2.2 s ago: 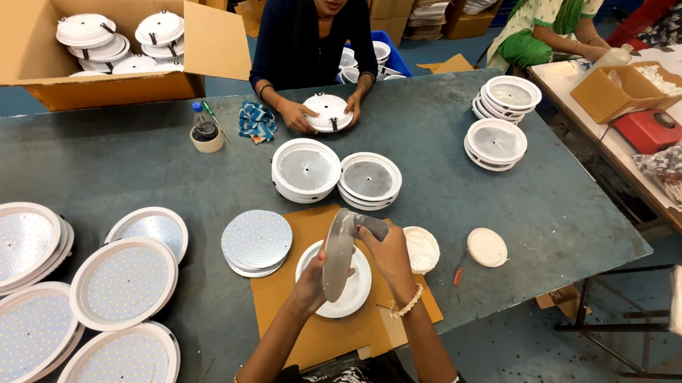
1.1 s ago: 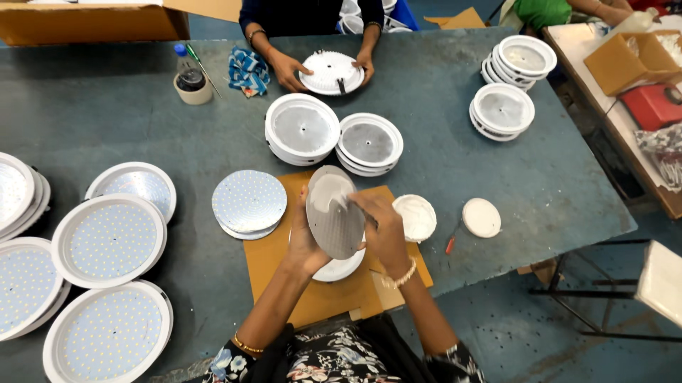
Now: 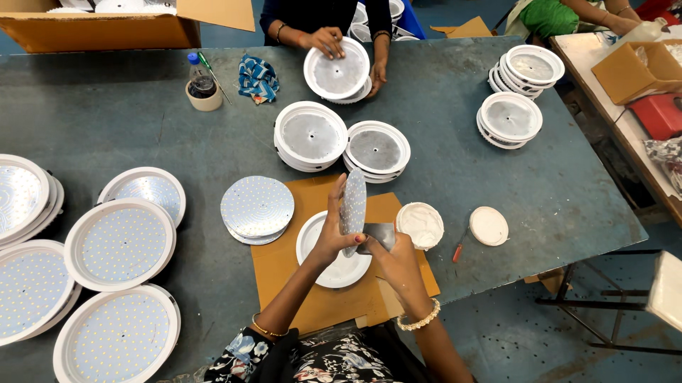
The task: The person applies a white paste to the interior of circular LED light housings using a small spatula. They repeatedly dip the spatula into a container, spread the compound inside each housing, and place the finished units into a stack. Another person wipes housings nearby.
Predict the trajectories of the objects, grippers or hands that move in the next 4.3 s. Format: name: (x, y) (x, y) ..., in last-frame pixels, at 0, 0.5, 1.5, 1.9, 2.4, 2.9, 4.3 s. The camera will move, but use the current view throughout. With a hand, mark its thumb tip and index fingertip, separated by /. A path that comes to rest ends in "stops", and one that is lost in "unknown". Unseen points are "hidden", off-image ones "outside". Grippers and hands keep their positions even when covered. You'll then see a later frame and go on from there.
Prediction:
round LED board with metal back: (353, 211) (334, 212) (341, 222) (340, 224) (342, 229) (350, 224) (354, 228)
small metal spatula: (377, 236) (365, 221) (350, 261) (339, 243) (352, 221) (383, 215) (384, 229)
left hand: (360, 239)/(342, 175) (310, 214)/(339, 202) (307, 208)/(346, 201) (308, 206)/(346, 204) (314, 214)/(346, 209) (318, 210)/(357, 206) (331, 227)/(362, 217)
right hand: (364, 236)/(360, 234) (357, 221)/(361, 222) (361, 267)/(341, 246) (347, 247)/(335, 227) (360, 224)/(348, 207) (382, 223)/(371, 207) (387, 223)/(378, 218)

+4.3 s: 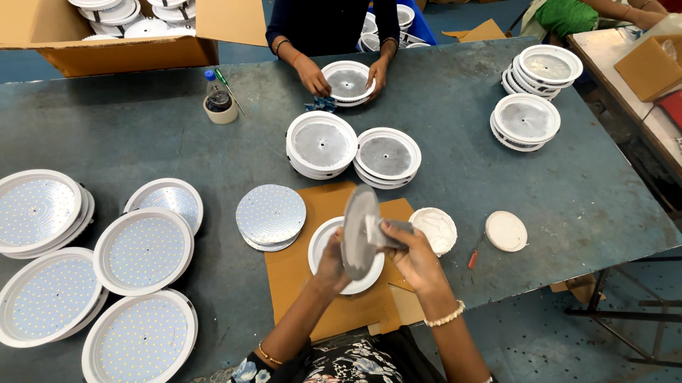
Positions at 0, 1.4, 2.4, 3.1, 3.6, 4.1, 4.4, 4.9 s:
round LED board with metal back: (359, 232) (358, 234) (357, 245) (352, 247) (348, 248) (338, 248) (321, 253) (363, 242)
small metal spatula: (389, 232) (380, 236) (392, 253) (387, 253) (380, 256) (377, 256) (391, 246) (475, 204)
left hand: (336, 230)/(368, 221) (335, 233)/(364, 222) (324, 247)/(360, 235) (319, 245)/(358, 234) (314, 244)/(354, 234) (305, 248)/(346, 232) (285, 258)/(325, 230) (332, 252)/(355, 223)
right hand: (391, 226)/(384, 222) (379, 238)/(380, 227) (381, 253)/(379, 245) (374, 255)/(374, 248) (371, 258)/(369, 252) (367, 258)/(366, 252) (393, 242)/(386, 243) (474, 201)/(473, 198)

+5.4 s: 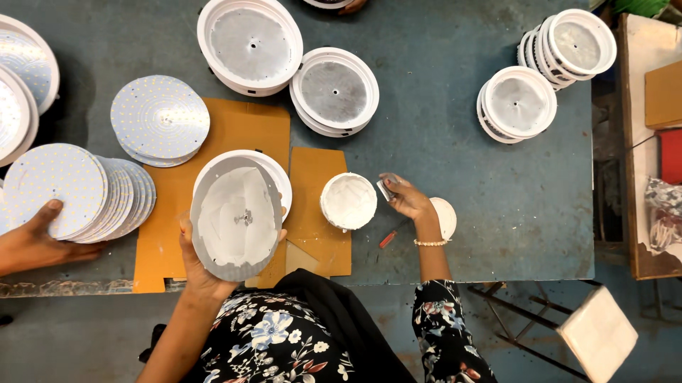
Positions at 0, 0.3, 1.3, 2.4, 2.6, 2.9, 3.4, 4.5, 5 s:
round LED board with metal back: (238, 218) (240, 213) (229, 207) (235, 174) (227, 173) (227, 167) (230, 168) (251, 197) (253, 196)
small metal spatula: (388, 189) (383, 186) (384, 185) (242, 177) (233, 215) (281, 192) (277, 194) (400, 176) (443, 179)
left hand: (181, 231)/(224, 191) (183, 222)/(230, 186) (175, 217)/(218, 184) (177, 175)/(228, 145) (168, 177)/(226, 147) (177, 170)/(229, 144) (218, 193)/(202, 131) (284, 226)/(261, 171) (223, 221)/(217, 215)
right hand: (389, 181)/(383, 177) (380, 176)/(372, 171) (384, 175)/(383, 172) (262, 204)/(246, 168) (256, 239)/(232, 211) (275, 195)/(269, 180) (267, 196)/(260, 189) (395, 184)/(398, 165) (437, 186)/(444, 171)

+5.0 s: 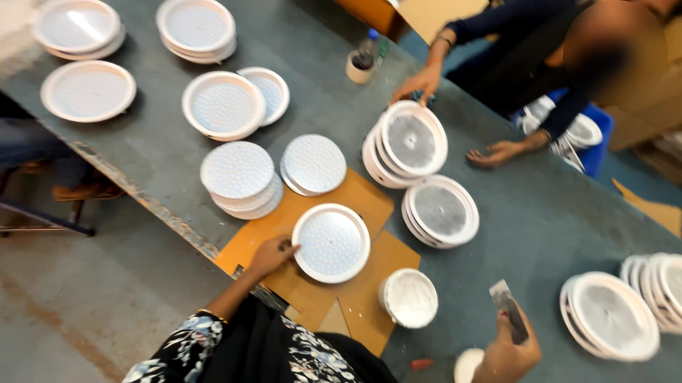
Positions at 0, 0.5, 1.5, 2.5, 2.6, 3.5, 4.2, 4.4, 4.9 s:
round LED board with metal back: (331, 243) (332, 248) (215, 246) (76, 69) (78, 74) (97, 64) hidden hidden hidden
small metal spatula: (508, 309) (492, 285) (491, 270) (404, 248) (407, 252) (399, 308) (478, 341) (500, 374) (513, 375)
white circular light housing: (331, 243) (333, 247) (217, 246) (82, 72) (83, 77) (100, 68) hidden hidden hidden
left hand: (301, 247)/(296, 241) (302, 247)/(304, 240) (180, 258)/(186, 259) (74, 86)/(78, 86) (78, 89)/(82, 89) (93, 74)/(110, 101) (304, 109)/(309, 112) (381, 137)/(368, 113) (388, 139)/(381, 117)
right hand: (500, 313)/(512, 302) (488, 289)/(495, 277) (488, 272)/(492, 262) (425, 216)/(432, 209) (427, 226)/(436, 219) (394, 306)/(411, 302) (472, 343)/(489, 337) (495, 375)/(507, 371) (513, 365)/(524, 359)

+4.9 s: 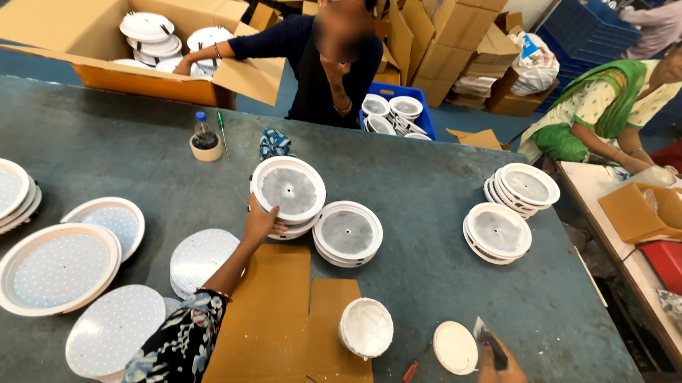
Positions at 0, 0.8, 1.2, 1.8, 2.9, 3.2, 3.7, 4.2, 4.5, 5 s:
small metal spatula: (489, 342) (493, 322) (472, 310) (434, 321) (404, 323) (396, 320) (370, 312) (362, 324) (371, 320) (364, 316)
white circular light housing: (288, 190) (271, 266) (265, 329) (268, 319) (269, 324) (269, 323) (267, 315) (263, 317) stops
left hand: (276, 206)/(257, 190) (233, 279)/(226, 247) (233, 340)/(228, 310) (238, 315)/(230, 318) (255, 303)/(245, 305) (258, 303)/(243, 306) (257, 293)/(243, 301) (253, 295)/(240, 303) stops
right hand: (484, 334)/(488, 322) (491, 327)/(496, 315) (473, 317)/(474, 302) (435, 323)/(432, 309) (403, 324)/(399, 313) (394, 321)/(392, 308) (367, 311)/(366, 304) (360, 326)/(357, 321) (370, 320)/(372, 314) (362, 317)/(370, 306)

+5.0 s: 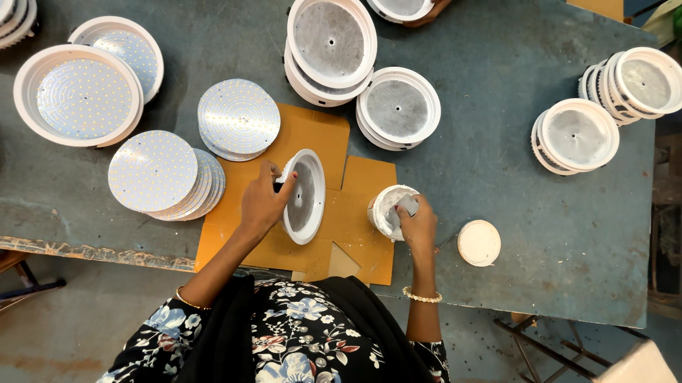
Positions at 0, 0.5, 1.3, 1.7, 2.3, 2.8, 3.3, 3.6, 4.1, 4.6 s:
small metal spatula: (403, 209) (418, 217) (315, 194) (328, 211) (334, 192) (318, 206) (315, 223) (328, 209) (323, 233) (331, 204)
white circular light housing: (303, 196) (306, 202) (310, 203) (308, 211) (316, 218) (316, 209) (313, 201) (318, 200) (323, 212) (321, 214)
left hand: (295, 173)/(277, 172) (293, 180)/(283, 168) (286, 174)/(287, 166) (291, 180)/(293, 170) (308, 195)/(313, 177) (308, 182)/(312, 168) (303, 164)/(301, 159) (309, 165)/(309, 157) (312, 189)/(312, 173) (311, 187)/(313, 173)
right hand: (400, 209)/(410, 201) (415, 215)/(428, 212) (317, 212)/(316, 188) (330, 217)/(327, 209) (334, 190)/(329, 194) (320, 206)/(312, 185) (333, 237)/(315, 220) (332, 215)/(326, 202) (320, 233)/(320, 233) (333, 206)/(328, 193)

